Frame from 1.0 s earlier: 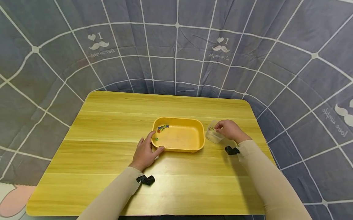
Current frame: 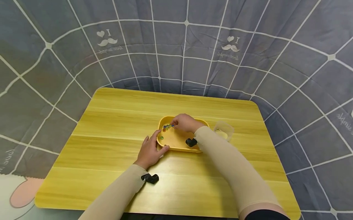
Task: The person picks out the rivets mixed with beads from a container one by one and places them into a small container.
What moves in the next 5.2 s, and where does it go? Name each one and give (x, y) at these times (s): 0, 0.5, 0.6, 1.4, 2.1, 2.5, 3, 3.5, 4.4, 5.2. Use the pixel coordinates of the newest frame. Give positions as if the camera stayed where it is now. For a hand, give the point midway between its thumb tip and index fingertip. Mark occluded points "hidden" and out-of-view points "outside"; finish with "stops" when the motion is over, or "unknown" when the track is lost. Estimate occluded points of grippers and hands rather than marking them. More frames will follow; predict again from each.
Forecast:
small metal rivet: hidden hidden hidden hidden (171, 131) (180, 120) (210, 117) (223, 123) (223, 122) hidden
right hand: (171, 127) (167, 130) (167, 130) (167, 132) (169, 131) (179, 121) (209, 118) (222, 124) (222, 123) (217, 122)

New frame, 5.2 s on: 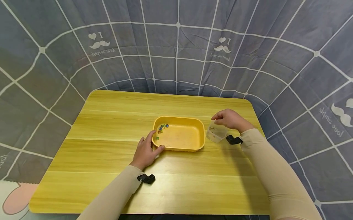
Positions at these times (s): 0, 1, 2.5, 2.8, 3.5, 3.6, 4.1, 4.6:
right hand: (212, 121) (173, 122) (162, 126) (162, 127) (163, 126) stops

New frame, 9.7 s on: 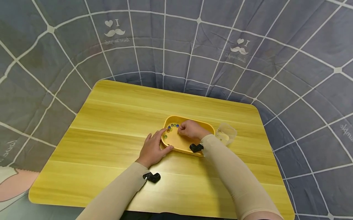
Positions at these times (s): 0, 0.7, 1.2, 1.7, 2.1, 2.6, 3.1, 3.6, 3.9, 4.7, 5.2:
small metal rivet: hidden (183, 131) (185, 129) (193, 123) (220, 120) (230, 124) hidden hidden hidden hidden hidden
right hand: (178, 133) (182, 131) (184, 130) (193, 123) (218, 120) (230, 125) (216, 121) (177, 125) (171, 126) (170, 129) (168, 130)

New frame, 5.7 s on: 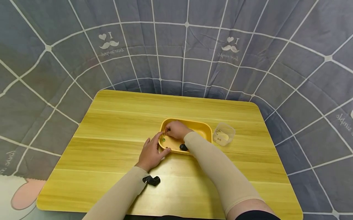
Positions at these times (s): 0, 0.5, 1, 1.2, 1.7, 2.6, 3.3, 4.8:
small metal rivet: hidden hidden hidden hidden hidden hidden (180, 125) (206, 122)
right hand: (164, 134) (165, 134) (167, 134) (168, 134) (169, 133) (169, 132) (178, 125) (204, 123)

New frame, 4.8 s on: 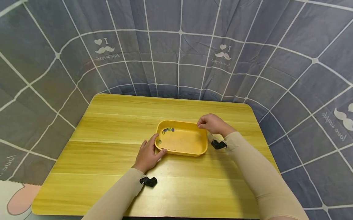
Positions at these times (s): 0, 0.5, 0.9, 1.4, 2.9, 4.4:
small metal rivet: (198, 126) (202, 131) (202, 133) (203, 133) (201, 134) (202, 130)
right hand: (197, 127) (200, 131) (201, 133) (202, 134) (200, 135) (200, 131)

